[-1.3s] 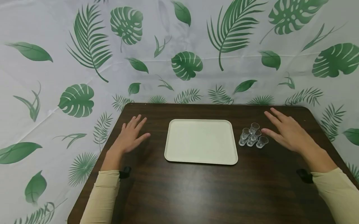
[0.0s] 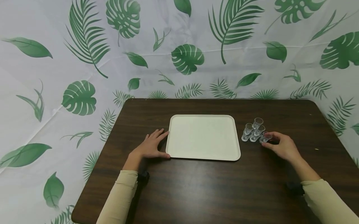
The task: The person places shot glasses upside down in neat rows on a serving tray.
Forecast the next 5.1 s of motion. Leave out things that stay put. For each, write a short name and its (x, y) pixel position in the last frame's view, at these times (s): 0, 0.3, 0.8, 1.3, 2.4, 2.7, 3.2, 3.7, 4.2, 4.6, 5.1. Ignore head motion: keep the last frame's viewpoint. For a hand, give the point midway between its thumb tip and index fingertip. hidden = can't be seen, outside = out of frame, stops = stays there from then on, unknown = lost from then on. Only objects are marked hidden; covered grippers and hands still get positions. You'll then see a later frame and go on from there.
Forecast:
clear shot glass: (265, 138) (266, 138) (272, 128) (242, 118) (181, 129) (177, 131) stops
right hand: (264, 139) (264, 139) (272, 129) (243, 119) (180, 128) (177, 130) (174, 129) (174, 129) (177, 126) (204, 112) (268, 109)

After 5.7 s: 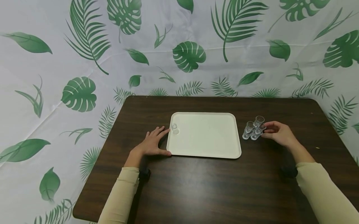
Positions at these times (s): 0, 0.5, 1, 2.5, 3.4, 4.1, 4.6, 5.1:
clear shot glass: (262, 128) (262, 128) (262, 128) (271, 117) (240, 112) (207, 120) (192, 126) (184, 129)
right hand: (263, 130) (260, 131) (261, 130) (273, 119) (242, 111) (209, 119) (193, 123) (185, 126)

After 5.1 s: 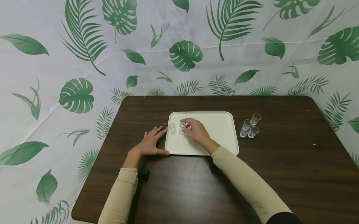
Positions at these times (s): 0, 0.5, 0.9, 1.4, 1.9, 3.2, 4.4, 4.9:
right hand: (183, 125) (181, 125) (182, 124) (182, 125) (193, 119) (264, 120) (256, 120) (258, 120)

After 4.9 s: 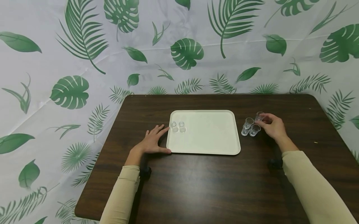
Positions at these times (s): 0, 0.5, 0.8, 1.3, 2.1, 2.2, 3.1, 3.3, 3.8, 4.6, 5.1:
clear shot glass: (259, 118) (264, 114) (264, 109) (255, 102) (226, 108) (223, 109) (196, 126) (194, 126) (191, 126) stops
right hand: (260, 118) (264, 115) (264, 110) (257, 102) (228, 107) (225, 108) (198, 123) (196, 124) (193, 124) (190, 124) (202, 121)

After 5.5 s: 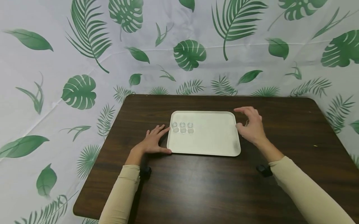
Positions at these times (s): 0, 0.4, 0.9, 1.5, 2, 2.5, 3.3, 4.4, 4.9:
clear shot glass: (255, 132) (255, 132) (255, 132) (255, 132) (257, 131) (261, 128) (263, 117) (221, 114) (205, 125)
right hand: (239, 117) (265, 125) (259, 131) (255, 133) (256, 132) (260, 130) (265, 119) (223, 113) (207, 121)

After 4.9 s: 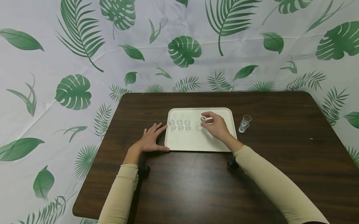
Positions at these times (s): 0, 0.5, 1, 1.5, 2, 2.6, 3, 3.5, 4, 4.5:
right hand: (203, 119) (197, 122) (196, 123) (195, 122) (199, 115) (240, 100) (258, 105) (253, 116) (247, 121) (245, 121)

